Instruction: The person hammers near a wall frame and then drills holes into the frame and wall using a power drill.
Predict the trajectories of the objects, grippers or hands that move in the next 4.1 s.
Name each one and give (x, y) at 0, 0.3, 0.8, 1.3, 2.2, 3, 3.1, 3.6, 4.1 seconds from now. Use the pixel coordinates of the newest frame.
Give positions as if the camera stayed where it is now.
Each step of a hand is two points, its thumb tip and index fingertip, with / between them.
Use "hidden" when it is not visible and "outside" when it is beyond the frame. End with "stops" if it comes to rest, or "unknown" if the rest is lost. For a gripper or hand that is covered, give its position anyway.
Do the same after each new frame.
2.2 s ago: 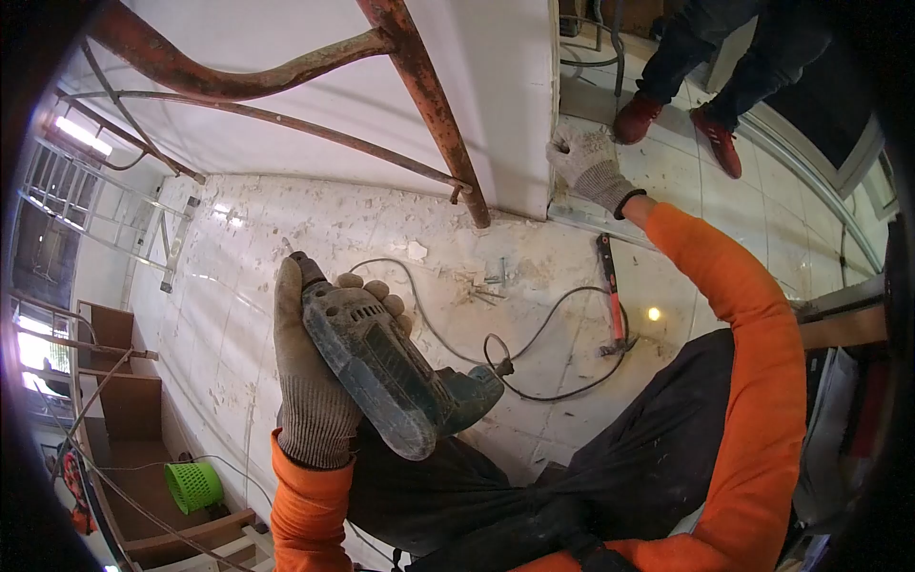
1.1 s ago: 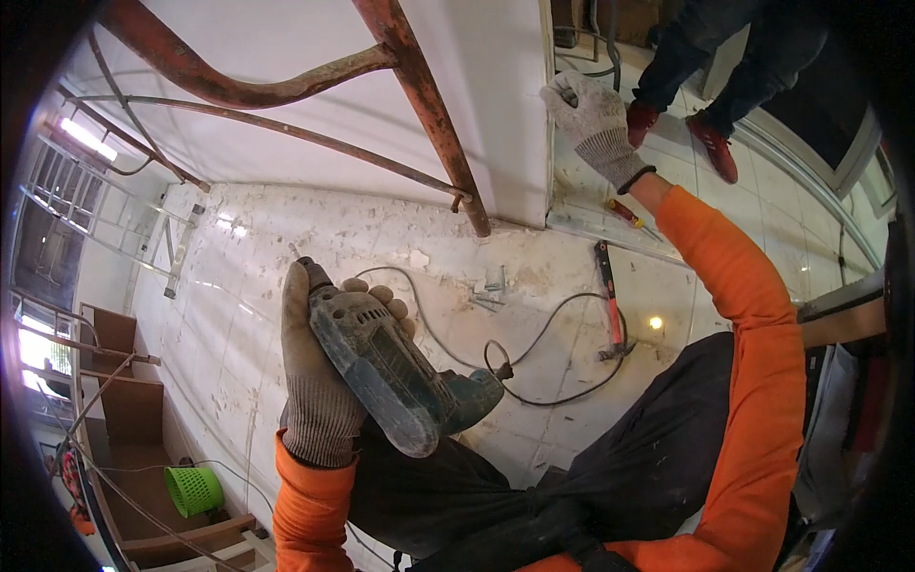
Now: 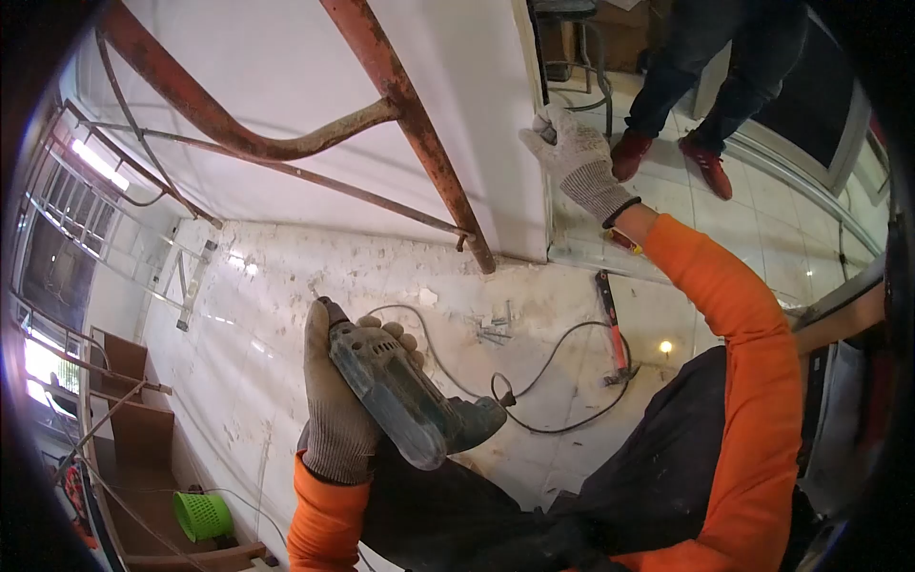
dark green corded power drill: (397, 389) (396, 387) (396, 387) (399, 391) (540, 363) (464, 379) (438, 379) (438, 384) (470, 374)
left hand: (315, 305)/(370, 327) (311, 307)/(369, 327) (311, 309)/(371, 327) (315, 304)/(373, 328) (455, 256)/(523, 290) (376, 278)/(441, 316) (357, 288)/(415, 314) (342, 294)/(415, 300) (382, 279)/(450, 299)
right hand: (526, 138)/(546, 132) (531, 123)/(548, 121) (534, 98)/(543, 102) (500, 89)/(522, 58) (557, 2)/outside (685, 164)/(684, 160) (681, 213)/(682, 215) (663, 328)/(654, 310) (613, 321)/(610, 319)

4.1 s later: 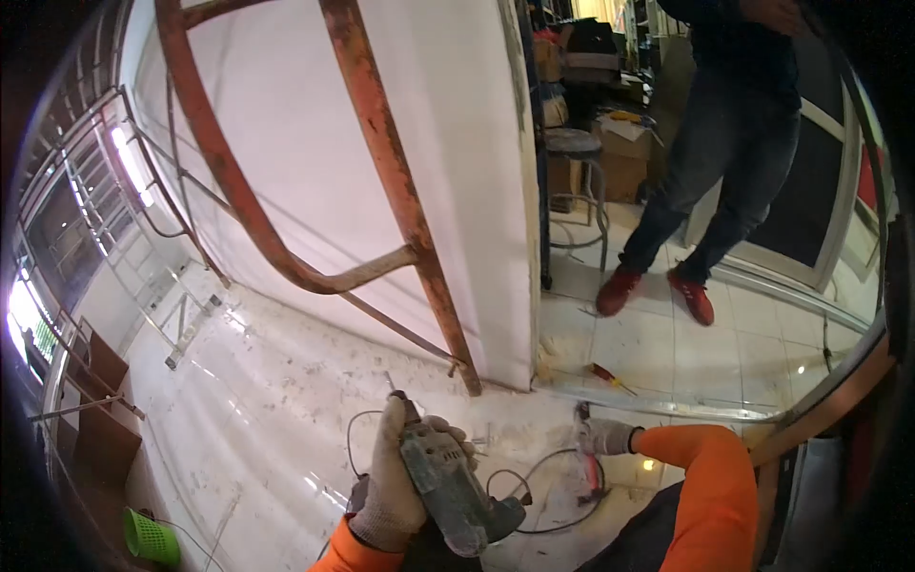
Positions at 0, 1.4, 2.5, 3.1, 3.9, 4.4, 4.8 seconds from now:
dark green corded power drill: (446, 483) (443, 493) (437, 503) (438, 508) (433, 507) stops
claw hammer with red and black handle: (590, 460) (575, 170) (594, 205) (610, 200) (602, 192) (588, 214) (588, 226)
left hand: (387, 402)/(438, 426) (394, 409)/(450, 443) (387, 421)/(442, 452) (387, 427)/(445, 454) stops
right hand: (585, 446)/(583, 444) (590, 200)/(606, 202) (605, 238)/(618, 234) (615, 225)/(634, 227) (602, 222)/(621, 234) (598, 239)/(620, 235) (598, 255)/(615, 248)

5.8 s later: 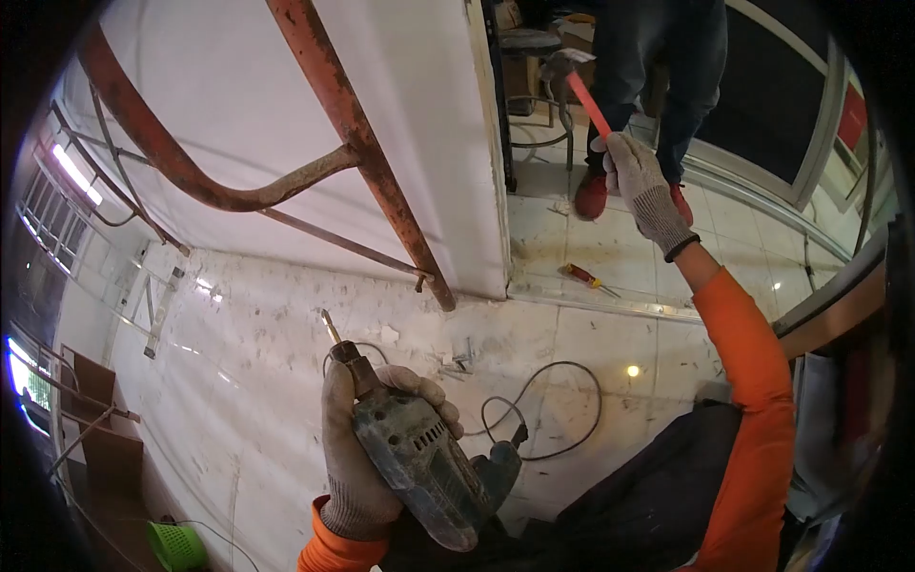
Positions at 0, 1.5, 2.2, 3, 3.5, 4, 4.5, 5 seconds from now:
claw hammer with red and black handle: (592, 112) (536, 35) (535, 43) (530, 27) (535, 44) (542, 118) (575, 156) (567, 213)
left hand: (328, 366)/(410, 387) (332, 358)/(415, 368) (331, 366)/(412, 385) (326, 381)/(413, 397) (321, 377)/(406, 381) (318, 376)/(404, 394) (312, 381)/(404, 397) (305, 388)/(398, 403)
right hand: (609, 138)/(598, 155) (534, 61)/(550, 54) (527, 64)/(540, 68) (524, 59)/(528, 67) (528, 73)/(543, 80) (535, 143)/(545, 142) (572, 171)/(579, 177) (566, 232)/(575, 228)

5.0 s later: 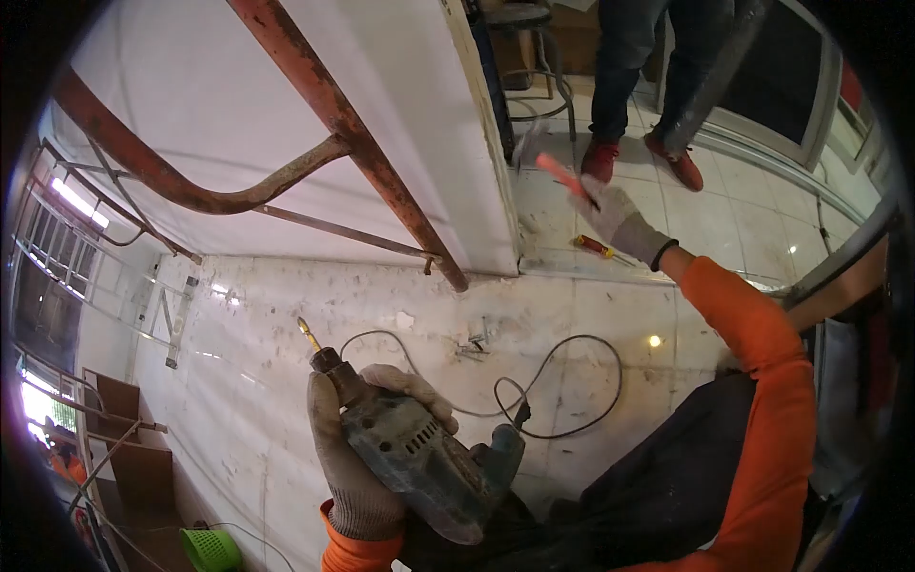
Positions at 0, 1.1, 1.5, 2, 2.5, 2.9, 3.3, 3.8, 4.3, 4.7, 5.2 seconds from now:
dark green corded power drill: (412, 458) (433, 453) (435, 457) (434, 456) (431, 457) (417, 454) (427, 450) stops
claw hammer with red and black handle: (569, 182) (602, 371) stops
left hand: (303, 380)/(398, 389) (329, 366)/(415, 380) (328, 370)/(412, 379) (327, 369)/(416, 378) (329, 371)/(415, 382) (330, 368)/(419, 385) (326, 371)/(413, 381) (325, 367)/(409, 375) (322, 372)/(410, 378) stops
right hand: (571, 201)/(580, 196) (616, 371)/(606, 355) (612, 362)/(606, 347) (607, 359)/(603, 346) (608, 359)/(604, 346) (605, 357)/(602, 344) (606, 356)/(600, 344) (606, 357)/(601, 344) stops

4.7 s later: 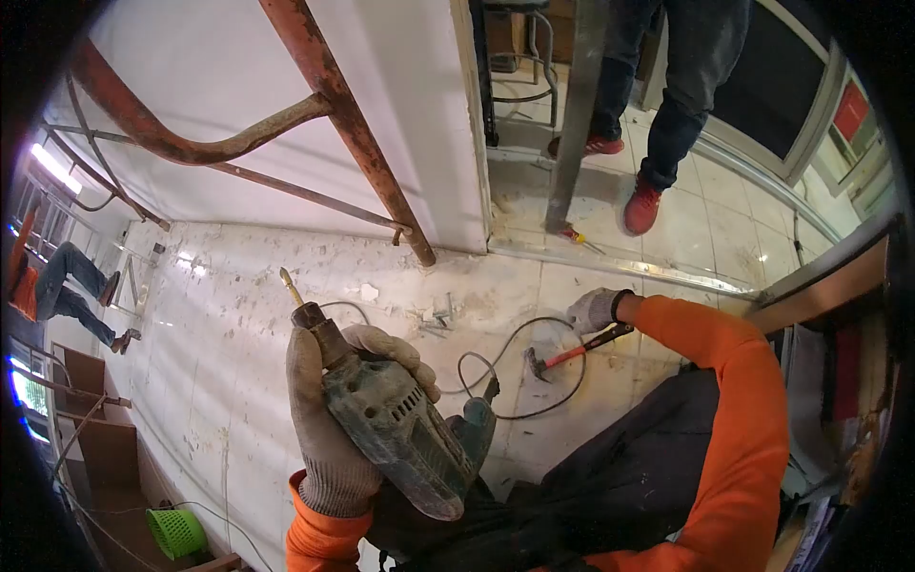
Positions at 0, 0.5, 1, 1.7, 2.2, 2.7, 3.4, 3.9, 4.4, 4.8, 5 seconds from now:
dark green corded power drill: (393, 429) (393, 427) (395, 424) (379, 402) (366, 398) (352, 414) (389, 424) (394, 404) (393, 383) (399, 364) (386, 377)
long gray metal frame bar: (579, 107) (579, 107) (579, 107) outside outside outside (534, 85) (528, 96) outside stops
left hand: (284, 336)/(378, 353) (282, 338)/(379, 350) (279, 337)/(361, 345) (304, 310)/(392, 362) (297, 326)/(374, 380) (265, 338)/(351, 383) (293, 333)/(387, 354) (294, 324)/(386, 338) (307, 313)/(374, 325) (344, 285)/(420, 339) (331, 302)/(403, 358)
right hand: (577, 333)/(576, 322) (576, 335)/(573, 325) (558, 286)/(559, 269) (532, 219)/(542, 204) (535, 213)/(543, 198) (534, 214)/(540, 203) (531, 208)/(549, 196) (523, 206)/(546, 199) (527, 217)/(537, 202) (538, 229)/(540, 216) (565, 273)/(568, 257)

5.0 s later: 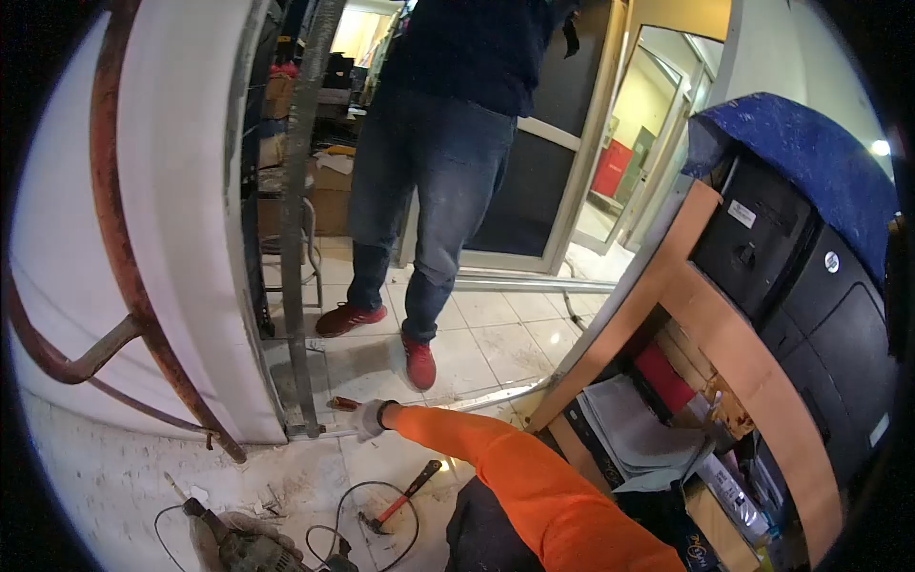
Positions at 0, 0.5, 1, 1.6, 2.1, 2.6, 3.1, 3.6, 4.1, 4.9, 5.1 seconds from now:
dark green corded power drill: (254, 552) outside outside outside outside outside outside outside outside (294, 567) (309, 568)
left hand: (198, 507)/(259, 537) (193, 530)/(258, 549) (191, 539)/(261, 557) (190, 538)/(261, 553) (190, 537)/(260, 552) (189, 534)/(252, 546) (190, 538)/(252, 548) (190, 538)/(255, 549) (195, 540)/(263, 559) (223, 518)/(273, 563) (236, 521)/(294, 561)
right hand: (360, 442)/(358, 428) (359, 442)/(361, 431) (358, 444)/(357, 433) (355, 448)/(355, 436) (357, 450)/(358, 439) (357, 453)/(356, 441) (356, 453)/(355, 441) (356, 453)/(354, 442) (357, 453)/(356, 442) (327, 346)/(336, 345) (336, 344)/(346, 345)

